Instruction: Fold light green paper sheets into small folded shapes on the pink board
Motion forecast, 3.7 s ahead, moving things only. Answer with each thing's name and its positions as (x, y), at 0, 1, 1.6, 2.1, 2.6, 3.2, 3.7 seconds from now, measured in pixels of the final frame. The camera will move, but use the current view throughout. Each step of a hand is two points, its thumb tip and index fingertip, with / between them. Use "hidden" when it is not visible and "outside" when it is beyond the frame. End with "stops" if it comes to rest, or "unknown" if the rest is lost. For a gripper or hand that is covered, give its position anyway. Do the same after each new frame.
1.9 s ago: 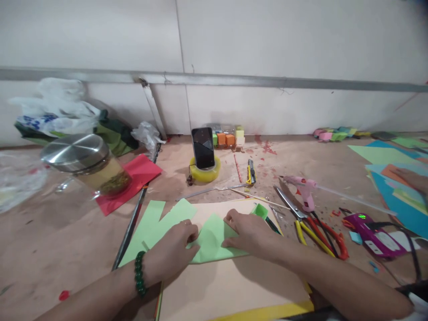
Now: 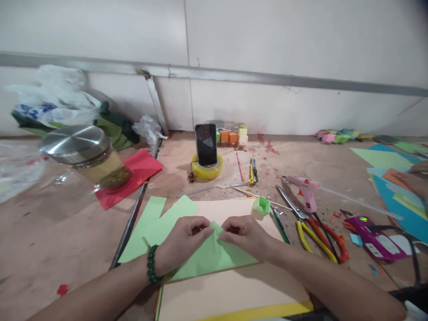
light green square paper sheet: (213, 256) (222, 239) (218, 235) (221, 236) (223, 238) stops
left hand: (213, 228)/(208, 238) (211, 252)/(219, 251) (209, 262)/(209, 269) (204, 268)/(210, 267) (203, 269)/(217, 264) (181, 271)/(193, 265) (189, 272)/(202, 261)
right hand: (218, 235)/(221, 239) (227, 222)/(228, 228) (226, 257)/(226, 259) (233, 265)/(230, 264) (253, 269)/(249, 272) (270, 267)/(265, 271) (245, 267)/(245, 270)

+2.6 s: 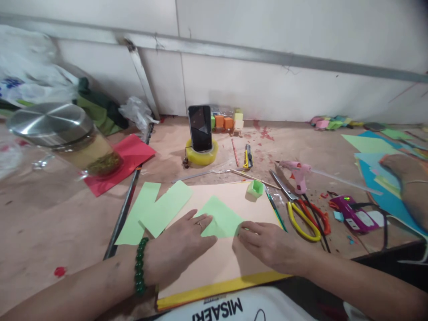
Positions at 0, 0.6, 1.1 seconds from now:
left hand: (199, 247)/(212, 242) (178, 250)/(190, 245) (186, 250)/(198, 240)
right hand: (245, 245)/(242, 248) (261, 242)/(256, 246) (238, 243)/(239, 246)

